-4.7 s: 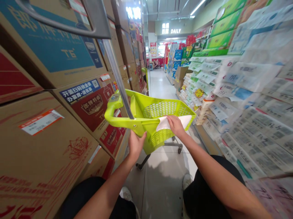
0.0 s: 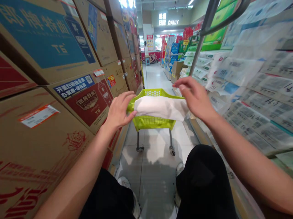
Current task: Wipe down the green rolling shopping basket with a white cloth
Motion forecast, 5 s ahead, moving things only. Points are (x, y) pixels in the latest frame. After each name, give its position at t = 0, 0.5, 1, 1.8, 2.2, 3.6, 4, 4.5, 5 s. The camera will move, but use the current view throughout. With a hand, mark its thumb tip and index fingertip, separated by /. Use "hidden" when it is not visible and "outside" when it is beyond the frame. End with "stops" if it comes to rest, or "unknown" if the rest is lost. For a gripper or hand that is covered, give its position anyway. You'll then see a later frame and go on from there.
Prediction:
green rolling shopping basket: (155, 113) (154, 112) (155, 113) (156, 112) (156, 113) (151, 116) stops
white cloth: (160, 108) (162, 109) (163, 113) (164, 114) (168, 113) (169, 116) (169, 114) (171, 114) (166, 111)
left hand: (138, 112)/(137, 98) (132, 104)/(131, 111) (135, 107)/(136, 115) (135, 107)/(137, 115) (135, 107)/(136, 115) (126, 110)/(128, 117) (123, 109)/(127, 115) (120, 109)/(125, 115) (120, 109)/(124, 115)
right hand: (180, 87)/(172, 87) (156, 100)/(160, 102) (152, 100)/(158, 104) (148, 105)/(156, 107) (160, 110)/(162, 103) (164, 106)/(176, 113) (170, 111)/(175, 110) (167, 104)/(173, 111) (170, 108)/(174, 111)

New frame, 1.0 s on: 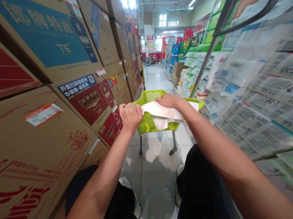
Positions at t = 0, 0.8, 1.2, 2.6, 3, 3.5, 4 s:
green rolling shopping basket: (158, 113) (159, 112) (158, 113) (154, 116) stops
white cloth: (166, 113) (167, 114) (171, 112) (172, 116) (171, 114) (173, 114) (169, 111)
left hand: (138, 106)/(139, 114) (138, 107)/(139, 114) (138, 107)/(138, 114) (129, 109)/(131, 116) (127, 109)/(130, 115) (123, 108)/(128, 114) (123, 108)/(127, 114)
right hand: (155, 100)/(160, 104) (151, 104)/(158, 107) (163, 110)/(165, 102) (167, 106)/(178, 113) (173, 111)/(177, 110) (170, 104)/(175, 110) (173, 108)/(176, 111)

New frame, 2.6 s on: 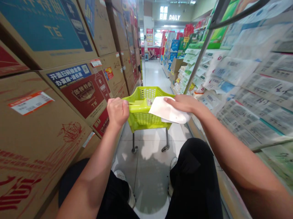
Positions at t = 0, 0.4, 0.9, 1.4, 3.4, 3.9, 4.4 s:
white cloth: (168, 110) (168, 108) (170, 109) (166, 105) hidden hidden (194, 80)
left hand: (126, 101)/(128, 109) (123, 101)/(126, 107) (119, 100)/(124, 107) (119, 100)/(123, 107) (121, 102)/(122, 110) (118, 102)/(122, 109) (117, 104)/(120, 112)
right hand: (164, 100)/(175, 108) (170, 105)/(174, 105) (167, 98)/(172, 105) (170, 102)/(173, 106) unknown

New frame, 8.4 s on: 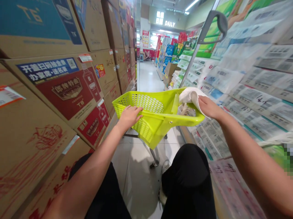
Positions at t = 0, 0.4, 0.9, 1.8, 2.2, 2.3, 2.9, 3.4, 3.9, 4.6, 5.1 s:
white cloth: (191, 99) (191, 108) (178, 107) (165, 119) (163, 116) (162, 116) (167, 122) (193, 107) (187, 109) (181, 110) (169, 118)
left hand: (142, 116)/(142, 111) (146, 120)/(145, 114) (138, 124)/(134, 120) (150, 126)/(154, 123) (147, 121)/(151, 121) (146, 121)/(150, 120) (145, 130)/(140, 125) (142, 129)/(136, 126) (139, 128)/(133, 125) (137, 126)/(131, 124) (140, 127)/(133, 124)
right hand: (192, 97)/(190, 105) (173, 115)/(171, 115) (176, 98)/(174, 106) (161, 119)/(160, 117) (175, 110)/(172, 110) (174, 110)/(172, 110) (152, 121)/(153, 122) (186, 107)/(186, 109) (171, 110)/(172, 112) (166, 112)/(168, 113) (151, 118)/(153, 120)

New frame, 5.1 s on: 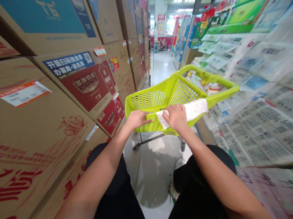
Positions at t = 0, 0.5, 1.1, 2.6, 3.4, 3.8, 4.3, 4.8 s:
white cloth: (185, 113) (196, 107) (192, 109) (201, 107) (184, 109) (172, 118) (167, 119) (167, 120)
left hand: (152, 120)/(145, 118) (153, 121)/(147, 118) (155, 121)/(148, 118) (156, 124)/(149, 120) (156, 122)/(150, 119) (157, 120)/(157, 115) stops
right hand: (164, 112)/(166, 114) (171, 109)/(174, 110) (172, 110)/(173, 112) (181, 106)/(180, 110) (167, 114)/(164, 109) (177, 111)/(174, 106) (177, 113)/(174, 113) (169, 118)/(166, 111)

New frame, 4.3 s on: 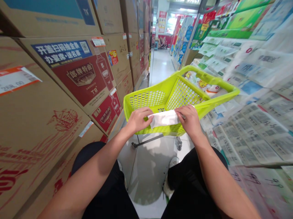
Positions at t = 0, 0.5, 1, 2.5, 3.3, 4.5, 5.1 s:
green rolling shopping basket: (167, 103) (166, 104) (167, 104) (168, 102) (154, 96) (162, 98) (163, 98)
white cloth: (167, 118) (167, 119) (182, 116) (184, 111) (173, 107) (168, 126) (167, 127)
left hand: (153, 116)/(154, 117) (153, 118)/(154, 114) (136, 113)/(134, 117) (157, 129)/(148, 124) (157, 124)/(152, 122) (145, 104)/(140, 98) (151, 113)/(149, 106)
right hand: (177, 113)/(173, 112) (169, 117)/(166, 110) (178, 110)/(177, 109) (176, 115)/(176, 125) (172, 124)/(175, 128) (164, 124)/(168, 122) (153, 124)/(159, 123)

